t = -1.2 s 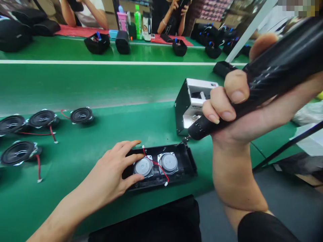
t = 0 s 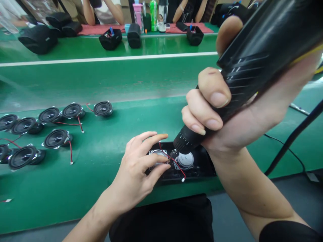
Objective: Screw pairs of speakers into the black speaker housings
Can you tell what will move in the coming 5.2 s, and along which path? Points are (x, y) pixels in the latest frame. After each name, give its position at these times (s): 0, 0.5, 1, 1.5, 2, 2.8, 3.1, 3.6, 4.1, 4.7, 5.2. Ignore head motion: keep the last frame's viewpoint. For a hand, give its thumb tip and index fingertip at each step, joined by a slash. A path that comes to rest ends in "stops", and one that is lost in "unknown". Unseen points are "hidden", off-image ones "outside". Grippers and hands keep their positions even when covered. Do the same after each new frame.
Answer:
black electric screwdriver with yellow rubber bands: (252, 64) (228, 71) (183, 89) (177, 95) (172, 95) (160, 94) (165, 93) (195, 78) hidden outside outside
black speaker housing with two silver speakers: (174, 163) (172, 163) (173, 163) (173, 163) (171, 163) (170, 162) (171, 161) (168, 166) (167, 165) (180, 164) (181, 164)
left hand: (165, 161)/(168, 163) (157, 165)/(157, 152) (161, 168)/(159, 151) (163, 168)/(159, 150) (159, 165)/(160, 151) (160, 166)/(158, 151) (159, 165)/(159, 151) (159, 166)/(159, 151) (149, 174)/(157, 159) (164, 176)/(168, 159) (162, 173)/(167, 160)
right hand: (275, 62)/(241, 29) (245, 29)/(193, 58) (193, 84)/(166, 82) (188, 86)/(156, 90) unknown

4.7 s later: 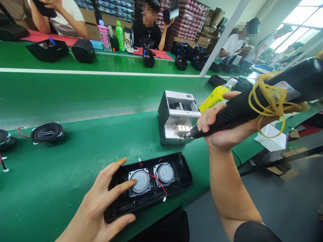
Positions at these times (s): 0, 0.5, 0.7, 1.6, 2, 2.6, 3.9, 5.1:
black electric screwdriver with yellow rubber bands: (255, 102) (263, 109) (255, 103) (245, 94) (244, 111) (129, 140) (106, 129) (266, 90)
black speaker housing with two silver speakers: (148, 185) (149, 184) (148, 184) (149, 183) (150, 183) (155, 177) (156, 177) (135, 181)
left hand: (131, 205)/(135, 182) (129, 202)/(133, 184) (128, 202)/(133, 184) (129, 202)/(134, 184) (127, 208)/(135, 185) (128, 207)/(137, 185) (130, 205)/(137, 184) (120, 213)/(121, 169)
right hand: (279, 106)/(228, 96) (299, 108)/(234, 94) (301, 110)/(228, 98) (286, 96)/(220, 91) (308, 104)/(236, 78) unknown

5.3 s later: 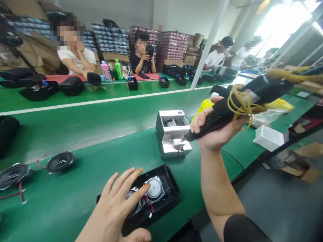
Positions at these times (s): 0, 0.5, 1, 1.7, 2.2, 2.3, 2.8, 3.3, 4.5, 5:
black electric screwdriver with yellow rubber bands: (235, 108) (224, 112) (219, 116) (226, 114) (222, 113) (221, 113) (222, 134) (181, 171) hidden hidden
left hand: (147, 239)/(147, 186) (149, 221)/(152, 186) (140, 211)/(151, 186) (140, 212)/(151, 187) (140, 212)/(151, 187) (142, 212)/(152, 188) (136, 201)/(149, 198) (142, 198)/(154, 191) (153, 212)/(154, 192) (155, 214)/(154, 193)
right hand: (260, 108)/(210, 103) (240, 122)/(198, 112) (228, 123)/(194, 117) (241, 120)/(203, 112) (240, 122)/(198, 115) (237, 120)/(197, 113) (240, 117)/(207, 111) (185, 173)/(184, 155) unknown

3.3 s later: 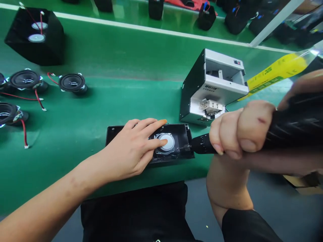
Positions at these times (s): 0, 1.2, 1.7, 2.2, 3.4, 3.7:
left hand: (152, 146)/(166, 145) (160, 161)/(165, 145) (161, 163)/(165, 146) (156, 148)/(166, 149) (196, 140)/(196, 129) (182, 121)/(178, 125)

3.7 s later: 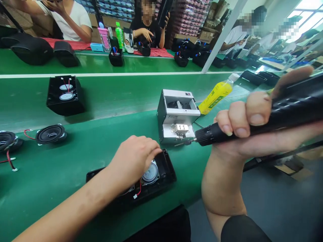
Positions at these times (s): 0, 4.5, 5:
black electric screwdriver with yellow rubber bands: (275, 113) (153, 211) (166, 189)
black speaker housing with two silver speakers: (132, 182) (145, 171) (142, 173)
left hand: (159, 147)/(158, 151) (138, 174)/(149, 171) (145, 188)/(147, 174)

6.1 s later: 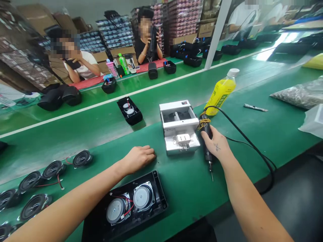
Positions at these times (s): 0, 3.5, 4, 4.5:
black electric screwdriver with yellow rubber bands: (206, 140) (210, 146) (218, 139) (245, 116)
black speaker housing with two silver speakers: (126, 208) (126, 208) (135, 206) (147, 193)
right hand: (201, 131)/(205, 128) (226, 130)/(224, 131) unknown

